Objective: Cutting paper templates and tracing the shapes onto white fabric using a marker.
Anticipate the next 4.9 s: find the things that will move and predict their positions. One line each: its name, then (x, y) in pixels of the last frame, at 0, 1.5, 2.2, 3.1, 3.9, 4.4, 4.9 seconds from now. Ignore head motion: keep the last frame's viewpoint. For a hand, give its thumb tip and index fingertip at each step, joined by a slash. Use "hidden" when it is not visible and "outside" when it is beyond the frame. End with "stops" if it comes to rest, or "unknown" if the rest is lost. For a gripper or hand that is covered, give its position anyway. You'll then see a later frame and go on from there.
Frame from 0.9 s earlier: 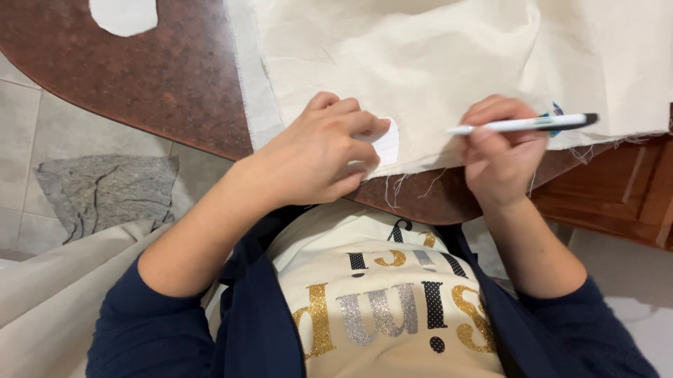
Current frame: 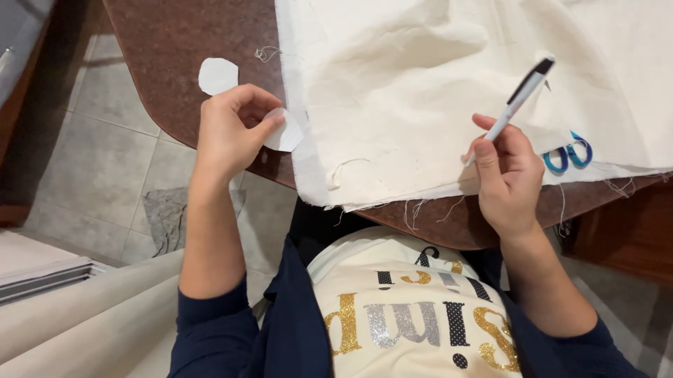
white and black pen: (509, 111) (383, 133) stops
blue-handled scissors: (563, 139) (565, 139) (646, 202) (551, 169) (482, 242) (467, 216) (472, 214)
large white fabric: (463, 84) (484, 79) (480, 93) (482, 76) (475, 89) (475, 88) (468, 93)
left hand: (281, 120)/(279, 103) (409, 93)/(408, 68) (374, 114)/(380, 96) (419, 151)/(382, 163) (473, 151)/(472, 103) (477, 159)/(469, 107) (477, 167)/(464, 114)
right hand: (482, 137)/(479, 120) (568, 156)/(580, 154) (600, 214)/(604, 175) (520, 205)/(499, 189) (487, 270)/(464, 262) (460, 241)/(442, 239) (470, 235)/(451, 236)

